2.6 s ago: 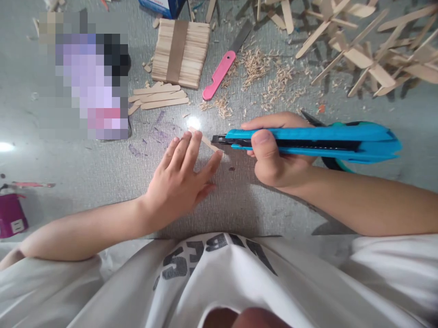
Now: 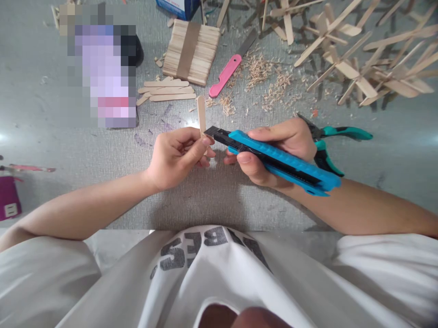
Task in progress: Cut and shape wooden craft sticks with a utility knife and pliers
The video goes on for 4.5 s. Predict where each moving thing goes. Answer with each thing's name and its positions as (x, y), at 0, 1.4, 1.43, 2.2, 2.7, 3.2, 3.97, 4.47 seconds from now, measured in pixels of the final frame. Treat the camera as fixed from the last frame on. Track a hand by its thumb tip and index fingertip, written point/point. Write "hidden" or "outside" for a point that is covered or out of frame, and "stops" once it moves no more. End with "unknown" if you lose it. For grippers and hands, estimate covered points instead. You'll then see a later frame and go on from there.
blue utility knife: hidden (280, 134) (280, 134) (283, 138) (281, 138) (280, 137) (256, 161) (249, 166)
wooden craft stick: (203, 128) (203, 123) (203, 123) (208, 125) (207, 124) (210, 122) (208, 114) (209, 115)
left hand: (219, 136)/(209, 151) (221, 134)/(212, 146) (222, 134)/(212, 146) (225, 137)/(214, 147) (225, 137)/(213, 147) (222, 139)/(215, 145) (213, 134)/(207, 140) (207, 136)/(210, 137)

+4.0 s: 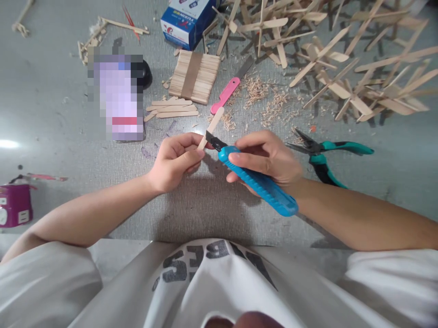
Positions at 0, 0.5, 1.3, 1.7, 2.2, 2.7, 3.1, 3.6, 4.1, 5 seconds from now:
blue utility knife: (255, 177) (248, 181) (265, 180) (272, 164) (264, 179) (264, 165) (268, 160) (281, 163) (294, 165) (271, 176)
wooden craft stick: (209, 132) (210, 133) (220, 135) (213, 132) (215, 131) (219, 157) (215, 158) (213, 156) (211, 154) (211, 159)
left hand: (214, 151)/(208, 154) (208, 152)/(212, 152) (215, 149)/(209, 162) (209, 148)/(209, 158) (211, 147)/(207, 156) (221, 175)/(204, 186) (206, 173)/(193, 185) (209, 170)/(224, 150) (219, 175)/(213, 136) (220, 170)/(210, 138)
right hand: (225, 162)/(231, 158) (215, 185)/(215, 164) (234, 191)/(223, 169) (237, 165)/(239, 150) (233, 188)/(224, 167) (231, 176)/(226, 148) (230, 162)/(231, 139) unknown

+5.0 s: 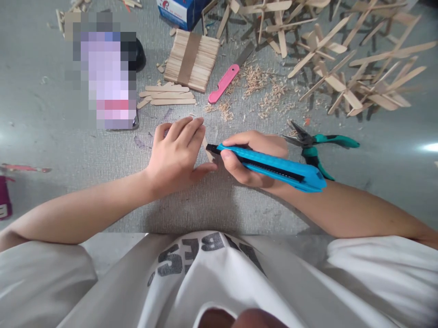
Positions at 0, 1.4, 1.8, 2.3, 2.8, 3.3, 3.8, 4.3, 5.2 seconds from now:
blue utility knife: (268, 166) (282, 162) (282, 163) (276, 171) (280, 160) (285, 143) (285, 126) (282, 110) (283, 119)
wooden craft stick: (207, 149) (214, 142) stops
left hand: (216, 161)/(207, 128) (210, 191)/(229, 150) (210, 190)/(229, 150) (210, 189)/(228, 149) (210, 190)/(229, 148) (210, 189)/(225, 151) stops
right hand: (222, 152)/(220, 153) (232, 143)/(228, 145) (232, 143)/(228, 144) (229, 152)/(224, 153) (229, 142)/(227, 147) (232, 134)/(232, 138) (251, 114)/(245, 117) (252, 106)/(253, 105) (245, 113)/(249, 125)

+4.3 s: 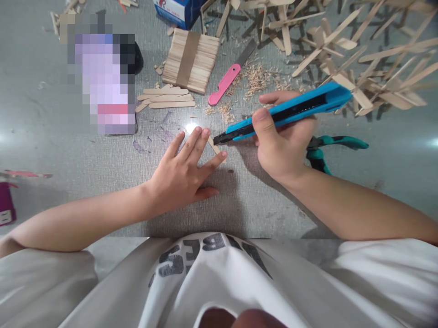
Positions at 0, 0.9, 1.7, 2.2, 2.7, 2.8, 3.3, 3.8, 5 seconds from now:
blue utility knife: (285, 114) (287, 124) (294, 129) (292, 131) (293, 128) (294, 128) (295, 128) (293, 128) (293, 160)
left hand: (213, 191)/(224, 153) (212, 191)/(226, 153) (212, 191)/(227, 154) (213, 192)/(232, 153) (212, 192)/(231, 153) (213, 192)/(233, 153) (211, 192)/(231, 155) (213, 193)/(232, 153) (214, 194)/(235, 154)
right hand: (253, 110)/(255, 108) (246, 118)/(250, 129) (247, 123)/(247, 133) (246, 125)/(245, 133) (249, 123)/(247, 133) (249, 123)/(246, 132) (250, 122)/(246, 133) (247, 124)/(245, 134) (235, 146)/(232, 149)

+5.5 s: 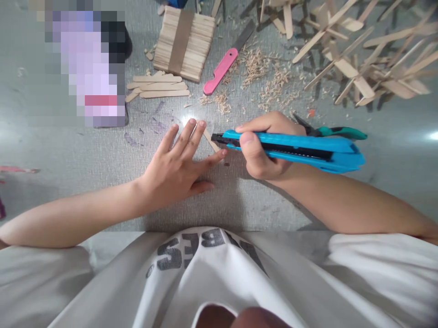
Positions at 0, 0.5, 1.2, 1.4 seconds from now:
blue utility knife: (289, 149) (301, 152) (290, 151) (289, 153)
wooden craft stick: (210, 138) (209, 140) (205, 147) (207, 146)
left hand: (208, 184)/(226, 146) (206, 184)/(222, 148) (210, 184)/(208, 156) (214, 186)/(206, 154)

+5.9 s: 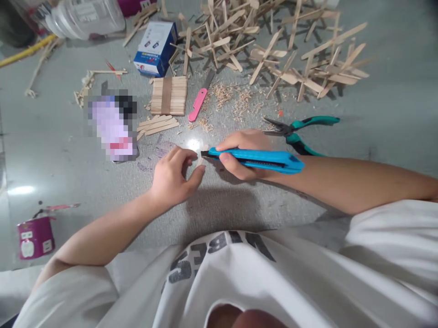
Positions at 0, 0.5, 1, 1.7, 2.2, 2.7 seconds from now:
blue utility knife: (255, 159) (252, 152) (253, 150) (255, 151) (255, 152) (257, 169)
left hand: (199, 166)/(195, 158) (199, 165)/(196, 158) (199, 164)/(194, 167) stops
right hand: (217, 156)/(214, 154) (216, 153)/(214, 154) (217, 152)/(214, 153) (217, 152)/(214, 154) (217, 153)/(214, 156) (218, 165)/(217, 165)

